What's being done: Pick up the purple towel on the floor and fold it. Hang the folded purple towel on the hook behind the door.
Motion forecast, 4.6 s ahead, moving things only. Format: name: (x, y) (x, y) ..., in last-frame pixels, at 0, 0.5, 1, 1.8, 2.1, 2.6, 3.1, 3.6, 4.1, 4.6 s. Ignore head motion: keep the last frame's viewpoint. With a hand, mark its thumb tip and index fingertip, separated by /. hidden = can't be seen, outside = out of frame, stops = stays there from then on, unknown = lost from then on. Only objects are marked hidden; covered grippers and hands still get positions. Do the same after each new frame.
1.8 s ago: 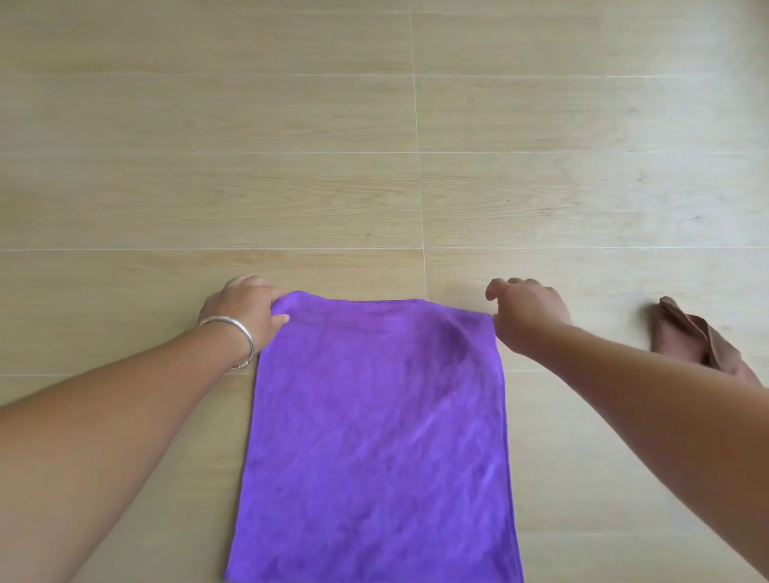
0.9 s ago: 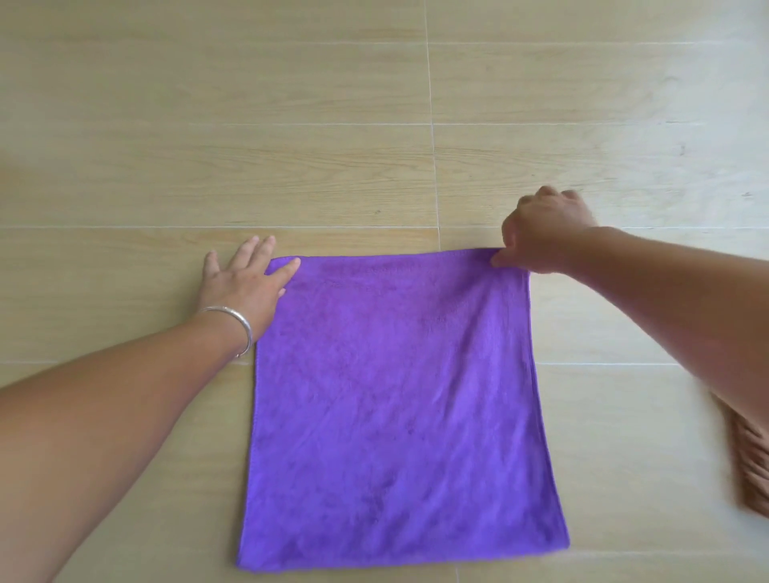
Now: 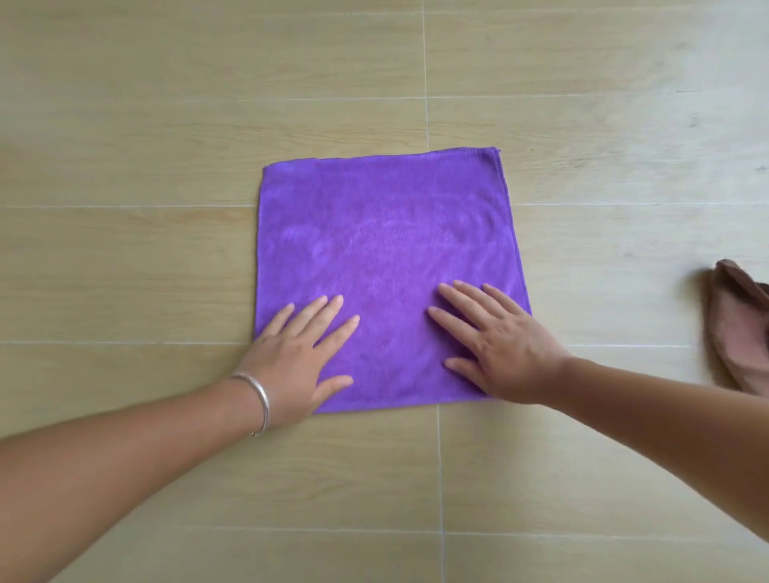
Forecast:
purple towel: (387, 279) (386, 281) (372, 271) hidden hidden hidden hidden hidden hidden hidden
left hand: (348, 373)/(352, 312) (300, 412)/(302, 356) (197, 378)/(212, 307) unknown
right hand: (446, 358)/(434, 307) (488, 393)/(474, 345) (569, 333)/(543, 276) unknown

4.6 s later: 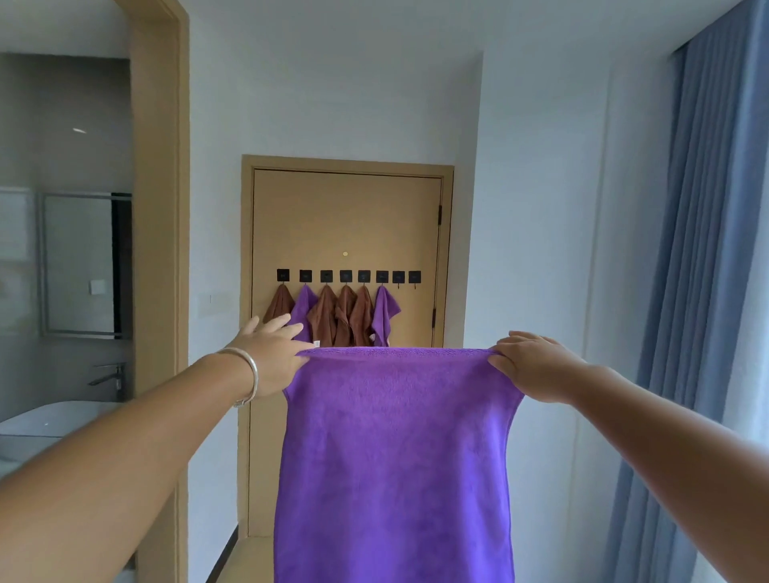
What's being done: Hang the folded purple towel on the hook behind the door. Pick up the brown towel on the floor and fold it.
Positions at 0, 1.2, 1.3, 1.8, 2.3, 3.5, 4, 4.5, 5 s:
purple towel: (396, 469) (399, 352) (398, 349) (393, 329) (397, 309) (401, 314) (402, 316) (395, 315) (395, 315)
left hand: (303, 351)/(318, 338) (355, 317)/(360, 313) (358, 315)/(362, 311) (363, 299)/(365, 296) (366, 288)/(377, 282) (391, 303)/(393, 302) (396, 318)/(393, 310) (402, 296)/(404, 286) (427, 302)/(430, 287)
right hand: (496, 352)/(491, 363) (437, 317)/(439, 322) (435, 315)/(437, 321) (426, 299)/(430, 303) (429, 285)/(423, 285) (404, 301)/(403, 299) (404, 311)/(403, 299) (417, 303)/(422, 294) (440, 307)/(447, 294)

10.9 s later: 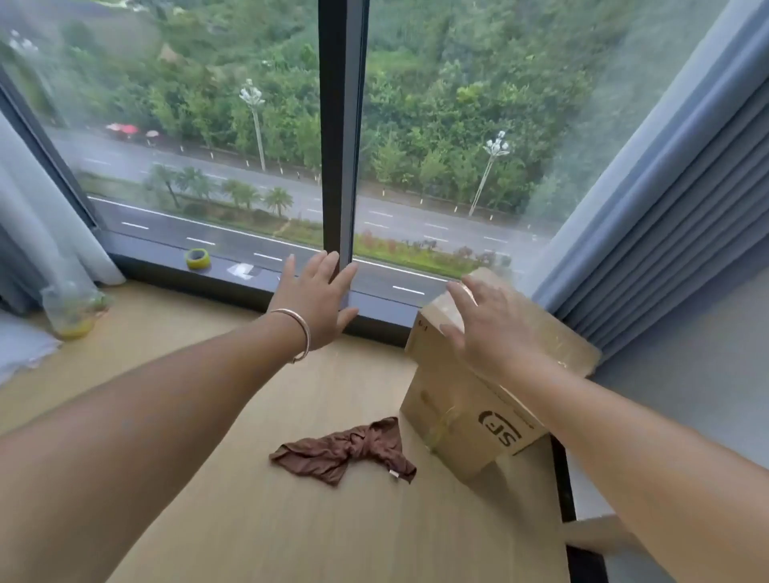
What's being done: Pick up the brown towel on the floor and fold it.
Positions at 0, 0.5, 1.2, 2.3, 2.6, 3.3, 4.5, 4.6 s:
brown towel: (348, 448) (348, 448) (348, 448) (264, 409) (141, 405) (94, 560) (236, 577) (240, 575)
left hand: (357, 302)/(354, 256) (327, 439)/(320, 415) (284, 464)/(285, 443) (171, 414)/(179, 394) (28, 426)/(36, 400) outside outside outside
right hand: (443, 320)/(450, 278) (377, 436)/(378, 413) (324, 464)/(324, 443) (279, 382)/(275, 377) (187, 352)/(186, 350) (178, 487)/(179, 485) (221, 509)/(219, 509) (214, 511)/(212, 511)

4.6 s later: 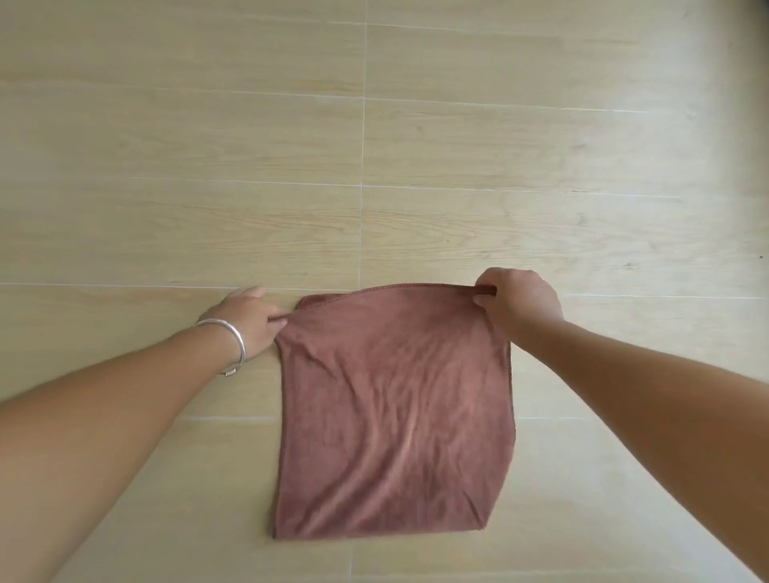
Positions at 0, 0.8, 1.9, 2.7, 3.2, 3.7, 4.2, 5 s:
brown towel: (394, 411) (390, 412) outside outside hidden hidden hidden outside
left hand: (285, 315)/(289, 310) (315, 304)/(316, 289) outside outside unknown
right hand: (479, 292)/(475, 286) (447, 304)/(452, 275) outside outside unknown

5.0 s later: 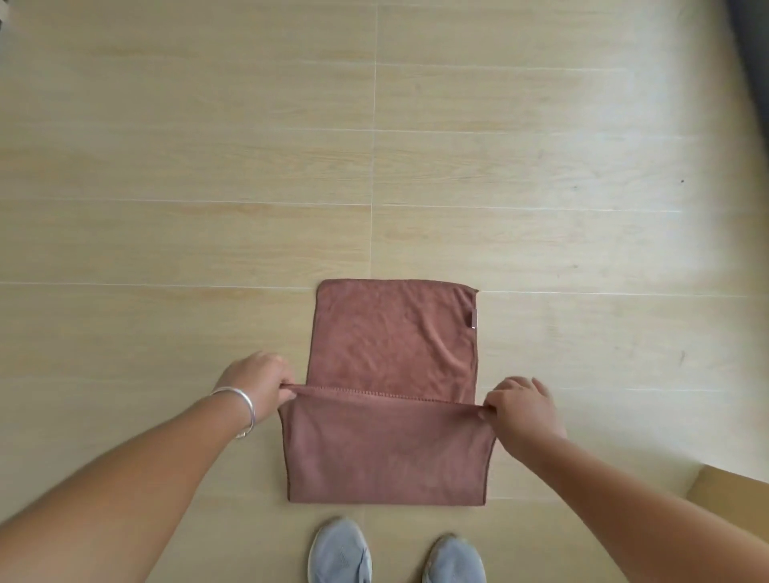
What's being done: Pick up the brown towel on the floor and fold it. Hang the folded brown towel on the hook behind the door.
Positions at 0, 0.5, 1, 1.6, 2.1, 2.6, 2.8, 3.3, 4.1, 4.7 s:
brown towel: (390, 403) (399, 352) (396, 326) (393, 321) (394, 313) hidden hidden hidden hidden hidden
left hand: (296, 390)/(288, 390) (328, 272)/(330, 267) (365, 315)/(362, 281) (342, 398)/(349, 358) (330, 364)/(334, 339) unknown
right hand: (479, 405)/(482, 405) (464, 280)/(472, 272) (428, 308)/(432, 276) (451, 407)/(444, 364) (467, 360)/(463, 336) unknown

